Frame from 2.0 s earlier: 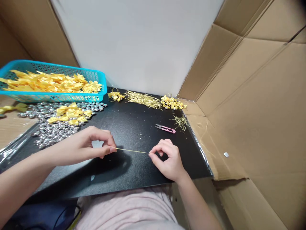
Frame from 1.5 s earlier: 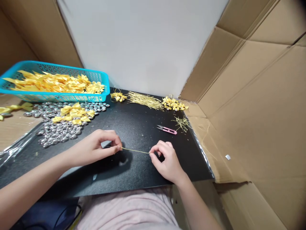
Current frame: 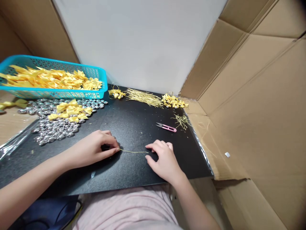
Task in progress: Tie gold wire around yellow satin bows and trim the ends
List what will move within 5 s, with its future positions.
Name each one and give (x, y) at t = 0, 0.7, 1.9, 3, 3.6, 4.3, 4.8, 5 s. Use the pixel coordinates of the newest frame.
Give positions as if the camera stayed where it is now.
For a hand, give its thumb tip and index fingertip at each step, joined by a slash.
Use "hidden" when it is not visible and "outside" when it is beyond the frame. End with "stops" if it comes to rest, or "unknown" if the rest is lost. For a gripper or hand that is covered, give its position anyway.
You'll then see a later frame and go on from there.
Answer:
thin gold wire: (134, 152) (132, 149) hidden (144, 142) (144, 143) (142, 142) stops
pink thread snips: (167, 127) (167, 127) (164, 127) (149, 146) stops
left hand: (119, 150)/(118, 155) (118, 145)/(117, 148) (145, 146)/(139, 149) (141, 141)/(136, 147) (142, 141)/(139, 146) (141, 141)/(135, 139) stops
right hand: (147, 156)/(145, 150) (147, 150)/(147, 155) (163, 127)/(163, 127) (150, 146)/(148, 148) stops

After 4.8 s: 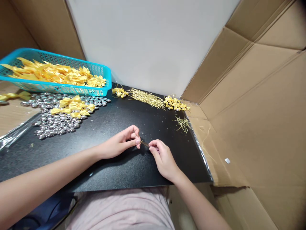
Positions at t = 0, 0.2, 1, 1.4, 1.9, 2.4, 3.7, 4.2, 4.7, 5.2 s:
thin gold wire: (143, 142) (143, 142) (143, 142) (143, 142) (143, 141) (143, 142) (139, 138) (136, 134) (127, 133) (139, 133)
pink thread snips: (149, 146) (149, 146) (149, 146) (149, 146) (150, 146) (149, 146) (175, 121) (182, 125) stops
left hand: (142, 140)/(136, 138) (142, 139)/(137, 138) (142, 139)/(136, 138) (142, 139)/(136, 138) (142, 137)/(136, 137) (142, 139)/(136, 138) (140, 135)/(135, 133) (137, 129)/(132, 127) (132, 119)/(127, 117) (147, 122)/(143, 119)
right hand: (151, 147)/(148, 150) (150, 147)/(149, 150) (150, 147)/(148, 150) (151, 147)/(149, 150) (151, 148)/(149, 149) (150, 146)/(148, 149) (174, 121)/(174, 122) (136, 167)/(130, 149) (132, 154)/(129, 136) (141, 132)/(124, 140)

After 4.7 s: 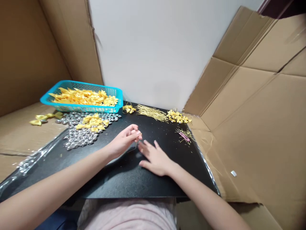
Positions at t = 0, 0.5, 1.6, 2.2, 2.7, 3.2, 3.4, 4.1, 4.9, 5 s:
thin gold wire: (137, 143) (149, 142) hidden (151, 141) (151, 139) (156, 151) (156, 155) (155, 158) (154, 162) (153, 161)
yellow satin bow: hidden hidden hidden hidden (106, 110) (144, 136) (145, 139) (151, 140) (144, 143) (144, 143)
left hand: (142, 131)/(137, 130) (155, 133)/(152, 131) (109, 143)/(109, 144) (95, 119)/(94, 119) (107, 113)/(106, 116) (145, 138)/(145, 135) (147, 142)/(147, 138) (145, 144)/(141, 149) (146, 144)/(143, 142) (147, 145)/(143, 143)
right hand: (140, 164)/(137, 147) (149, 143)/(136, 149) (161, 132)/(155, 137) (153, 142)/(154, 145) (153, 140)/(153, 144) (155, 142)/(158, 152) (155, 141)/(157, 152) (156, 144)/(151, 147) (156, 147)/(157, 159) (152, 149)/(156, 161)

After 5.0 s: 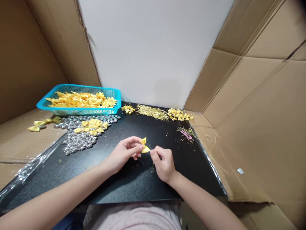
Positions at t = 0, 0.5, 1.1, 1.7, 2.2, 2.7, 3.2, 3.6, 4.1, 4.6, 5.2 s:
thin gold wire: (153, 164) (149, 168) (151, 171) (151, 171) (150, 172) (144, 156) (145, 158) (145, 158) (146, 156) (153, 149) (159, 146)
yellow satin bow: (144, 145) (146, 147) (146, 148) (146, 149) (146, 151) (144, 147) (144, 150) (147, 150) (148, 151) (150, 156) (149, 153)
left hand: (146, 147)/(143, 144) (148, 150)/(140, 151) (148, 150)/(139, 151) (142, 152)/(140, 157) (142, 158)/(143, 163) (141, 151)/(137, 153) (143, 153)/(140, 155) (148, 152)/(141, 152) (149, 154)/(141, 155) (150, 159)/(140, 156) (150, 153)/(149, 146)
right hand: (152, 151)/(157, 164) (148, 153)/(150, 166) (148, 153)/(156, 166) (146, 153)/(153, 166) (146, 153)/(152, 166) (145, 155)/(148, 163) (148, 147)/(152, 149) (148, 146)/(148, 147) (149, 141)/(153, 142) (161, 133)/(164, 135) (168, 129)/(172, 130)

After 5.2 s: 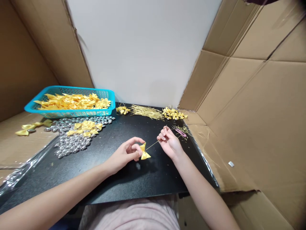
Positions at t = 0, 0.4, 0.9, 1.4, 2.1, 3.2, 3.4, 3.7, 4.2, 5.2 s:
thin gold wire: (153, 144) (151, 144) (148, 147) (150, 155) (145, 148) (147, 144) (148, 138) (147, 128) (148, 130) (145, 142)
yellow satin bow: (143, 151) (140, 155) (142, 160) (140, 159) (144, 157) (150, 156) (151, 155) (144, 141) (145, 141) (147, 159)
small silver bell: hidden hidden hidden hidden (128, 134) (145, 140) (146, 140) (143, 139) (147, 143) (146, 162)
left hand: (145, 152)/(144, 145) (139, 155)/(145, 157) (138, 189)/(146, 158) (79, 150)/(78, 150) (129, 135)/(128, 139) (145, 142)/(143, 142) (147, 136)/(143, 138) (153, 118)/(147, 120) (141, 122)/(143, 122) (144, 144)/(158, 148)
right hand: (162, 127)/(166, 129) (160, 129)/(164, 130) (156, 134)/(157, 135) (152, 136)/(155, 137) (144, 144)/(144, 146) (146, 141)/(145, 145) (150, 138)/(147, 139) (159, 124)/(157, 121) (147, 119)/(146, 119) (141, 129)/(141, 128)

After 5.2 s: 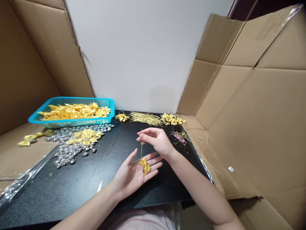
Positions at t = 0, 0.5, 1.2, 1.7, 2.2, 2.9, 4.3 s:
thin gold wire: (142, 149) (143, 146) (141, 153) (143, 153) (151, 157) (148, 156) (148, 160)
yellow satin bow: (145, 166) (142, 159) (145, 167) (145, 164) (144, 154) (141, 153) (149, 169)
small silver bell: (143, 169) (139, 160) hidden hidden (140, 153) (137, 154) hidden
left hand: (142, 151)/(156, 155) (141, 148)/(147, 155) (149, 164)/(143, 175) (151, 162)/(149, 166) (145, 155)/(147, 157) (136, 153)/(137, 157) (148, 173)/(146, 174)
right hand: (138, 136)/(138, 136) (140, 139)/(140, 138) (135, 143)/(136, 143) (138, 148)/(138, 148) (152, 144)/(150, 145) (151, 145)/(150, 146) (147, 147)/(147, 148)

